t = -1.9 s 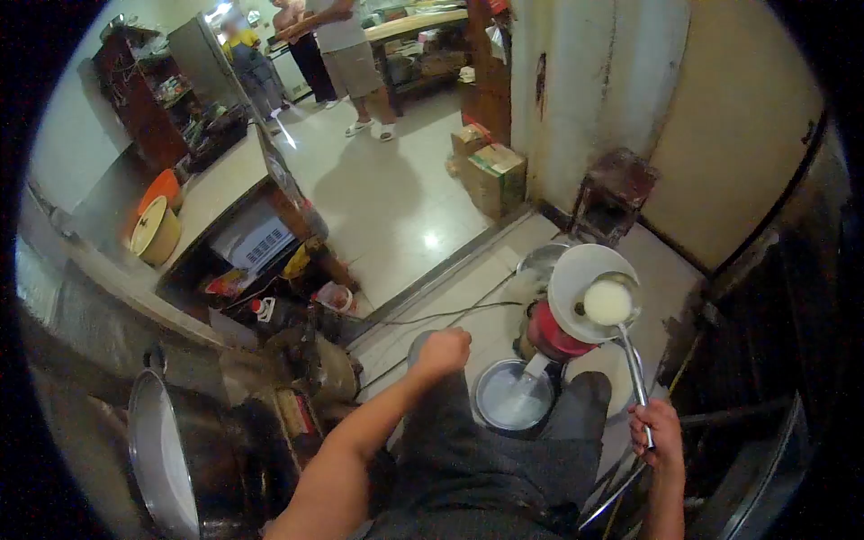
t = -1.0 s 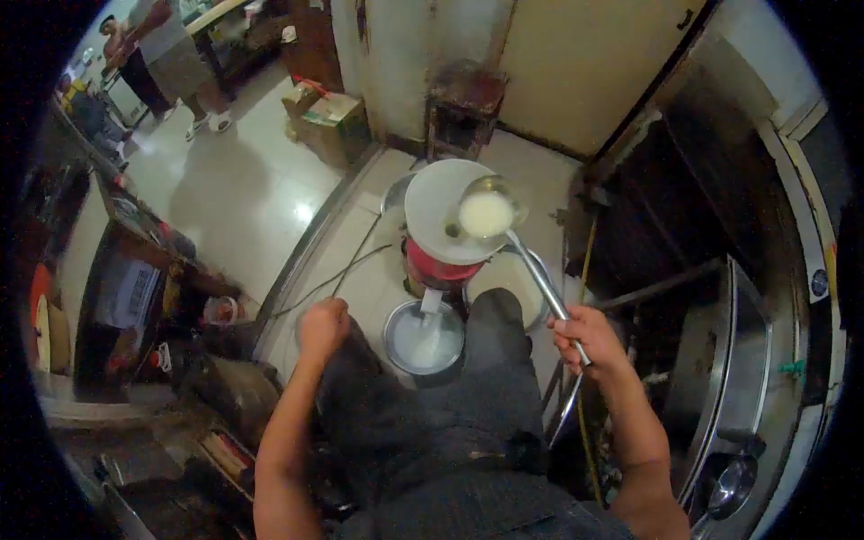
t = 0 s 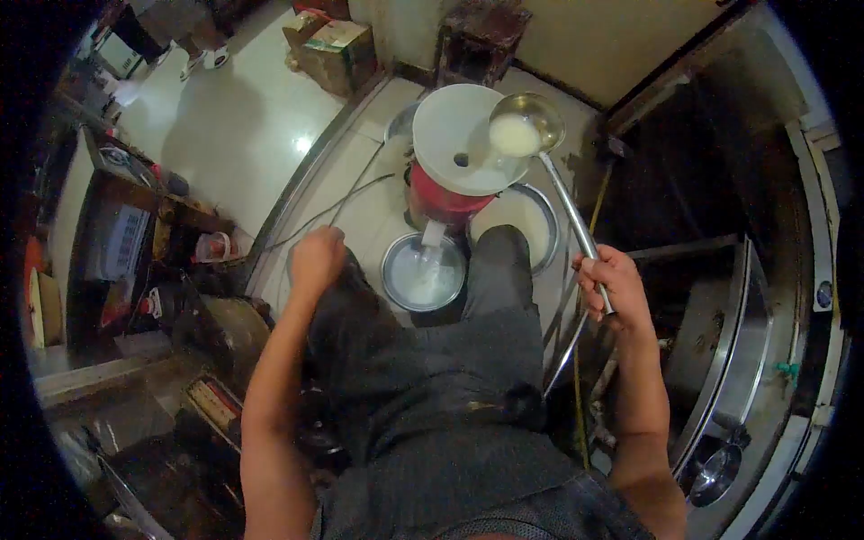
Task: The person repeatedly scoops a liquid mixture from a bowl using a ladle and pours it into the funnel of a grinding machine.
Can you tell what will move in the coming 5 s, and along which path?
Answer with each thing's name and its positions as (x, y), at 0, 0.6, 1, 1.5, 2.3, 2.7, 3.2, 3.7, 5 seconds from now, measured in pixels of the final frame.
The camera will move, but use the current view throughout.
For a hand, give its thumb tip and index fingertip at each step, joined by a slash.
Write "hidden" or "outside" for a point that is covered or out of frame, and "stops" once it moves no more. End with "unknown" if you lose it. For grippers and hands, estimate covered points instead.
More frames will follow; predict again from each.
long-handled steel ladle: (548, 162) (547, 163) (549, 162) (549, 155) (544, 157) (567, 220) (549, 252) (544, 252) (614, 214)
left hand: (337, 243)/(336, 241) (341, 243)/(339, 244) (343, 237)/(342, 236) (345, 237)/(340, 238) (342, 237)/(338, 234) (349, 243)/(345, 237) (364, 241)/(359, 238) (369, 241)/(362, 239) (354, 236)/(352, 235)
right hand: (585, 261)/(579, 263) (582, 260)/(577, 262) (584, 254)/(579, 255) (582, 253)/(579, 252) (572, 276)/(578, 255) (558, 270)/(565, 263) (542, 281)/(546, 286) (545, 288)/(546, 295) (643, 278)/(633, 281)

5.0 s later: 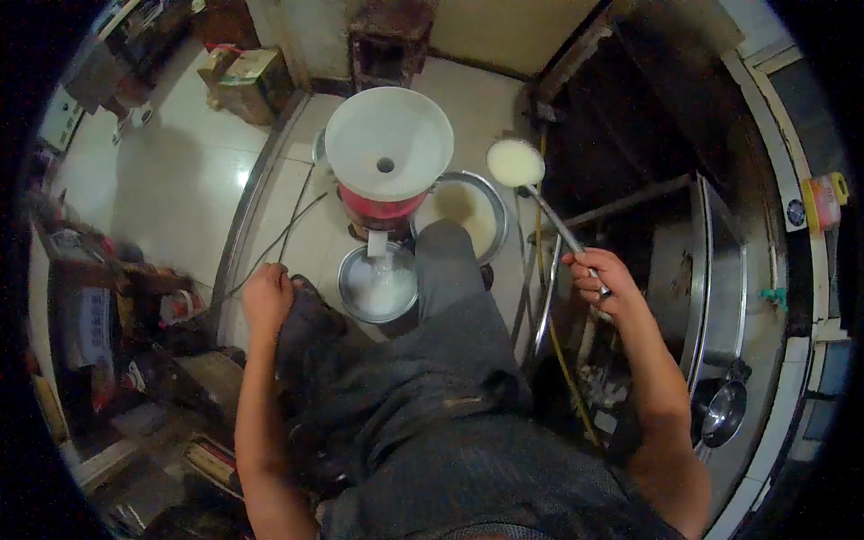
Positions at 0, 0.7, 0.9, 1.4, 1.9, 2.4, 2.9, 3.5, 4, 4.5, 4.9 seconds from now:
long-handled steel ladle: (536, 196) (443, 163) (438, 171) (438, 170) (439, 168) (440, 165) (452, 160) (461, 157) (464, 153) (471, 151) (477, 155)
right hand: (580, 255)/(569, 260) (540, 242)/(522, 251) (526, 246)/(512, 252) (519, 247)/(507, 249) (521, 248)/(509, 249) (518, 249)/(508, 248) (523, 248)/(513, 246) (529, 247)/(519, 247) (528, 248)/(520, 246) (525, 247)/(523, 246) (528, 259)/(528, 253)

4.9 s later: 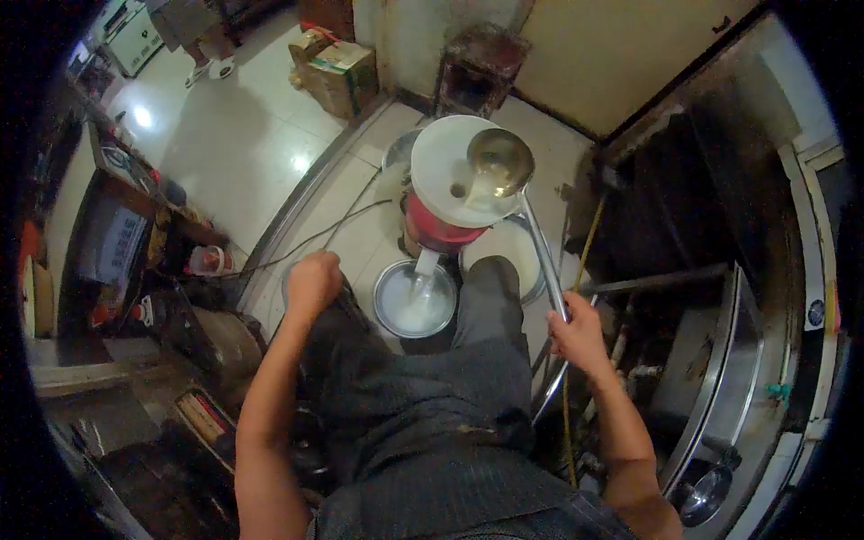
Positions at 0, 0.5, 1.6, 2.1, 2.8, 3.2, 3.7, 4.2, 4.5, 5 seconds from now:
long-handled steel ladle: (527, 207) (585, 218) (515, 286) (528, 271) (566, 267) (595, 228) (531, 192) (505, 205) stops
left hand: (334, 266)/(332, 269) (339, 268)/(334, 266) (343, 266)/(340, 261) (340, 264)/(340, 257) (334, 262)/(334, 258) (331, 261)/(331, 257) (327, 261)/(325, 263) (386, 283)/(389, 266) (506, 507)/(559, 481) outside
right hand: (549, 313)/(551, 308) (560, 311)/(565, 299) (519, 314)/(520, 323) (530, 316)/(532, 323) (584, 321)/(576, 324) (634, 300)/(620, 303) (599, 285)/(578, 287) (557, 295)/(545, 292) stops

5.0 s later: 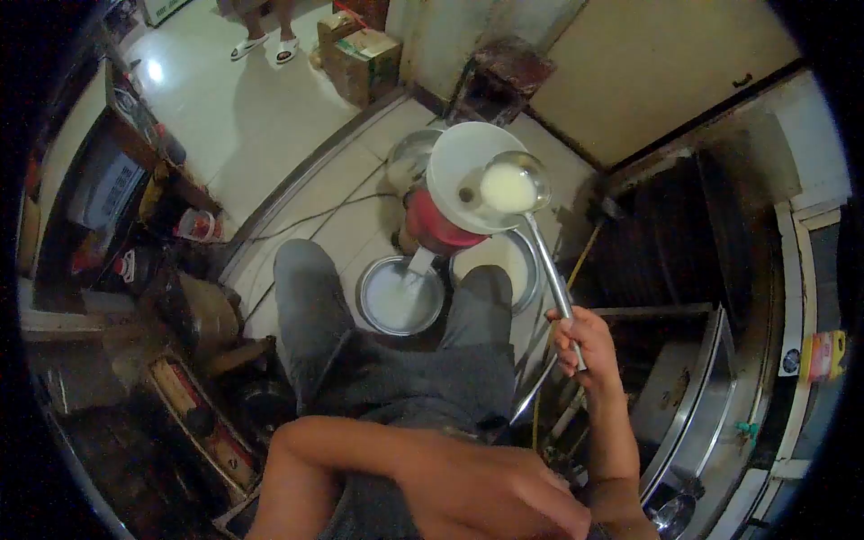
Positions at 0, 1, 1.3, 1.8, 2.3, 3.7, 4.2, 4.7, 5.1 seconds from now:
long-handled steel ladle: (533, 223) (540, 224) (540, 219) (547, 216) (552, 213) (522, 301) (513, 301) (536, 309) (563, 316)
left hand: outside (361, 227)/(363, 220) (325, 221)/(322, 219) (331, 232)/(327, 231) (329, 230)/(327, 228) (346, 245)/(341, 241) (341, 251)/(337, 243) (334, 256)/(329, 253) (335, 257)/(329, 257)
right hand: (565, 322)/(552, 317) (566, 320)/(553, 314) (563, 318)/(553, 309) (563, 317)/(555, 309) (558, 320)/(555, 311) (509, 328)/(510, 328) (506, 334)/(503, 335) (534, 354)/(533, 355) (567, 366)/(558, 365)

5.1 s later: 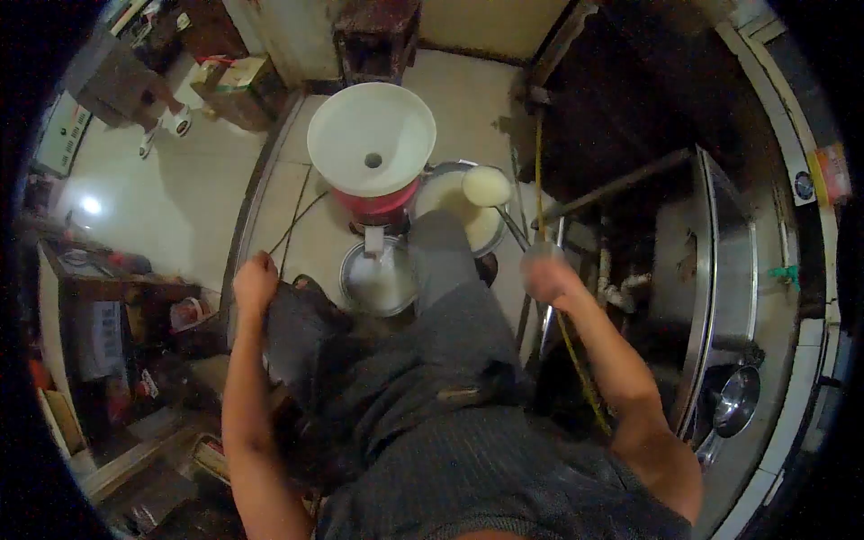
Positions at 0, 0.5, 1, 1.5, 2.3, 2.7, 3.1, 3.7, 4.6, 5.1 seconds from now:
long-handled steel ladle: (504, 213) (520, 159) (408, 132) (396, 158) (377, 159) (416, 139) (485, 222) (405, 146) (408, 132) (413, 125)
left hand: (268, 260)/(266, 262) (266, 261)/(264, 263) (266, 264)/(265, 267) (307, 448)/(262, 379) unknown
right hand: (531, 262)/(523, 264) (585, 227)/(570, 232) (525, 200)/(502, 213) (484, 222)/(477, 227) (465, 246)/(470, 250) (492, 231)/(490, 221) (488, 235)/(480, 239) (494, 229)/(487, 232) (500, 231)/(489, 230) (499, 238)/(491, 230)

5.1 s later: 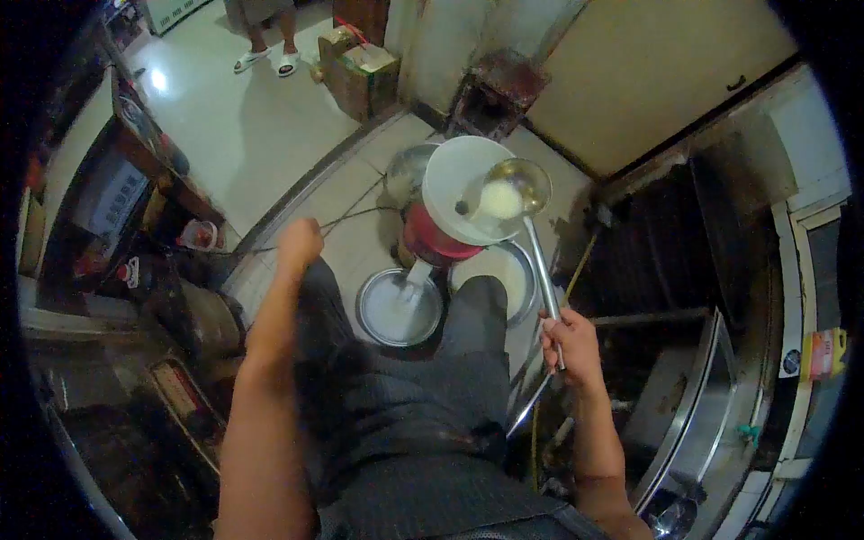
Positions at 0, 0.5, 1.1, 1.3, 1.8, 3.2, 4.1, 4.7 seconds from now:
long-handled steel ladle: (531, 227) (530, 227) (538, 224) (535, 230) (581, 262) (525, 306) (560, 307) (588, 250)
left hand: (314, 231)/(313, 232) (503, 106)/(528, 61) (592, 106)/(658, 26) outside outside unknown
right hand: (548, 321)/(542, 314) (547, 330)/(546, 322) (560, 330)/(558, 325) (560, 334)/(561, 325) (563, 324)/(560, 323) (524, 350)/(523, 351) (569, 361)/(560, 359) (627, 342)/(609, 336)

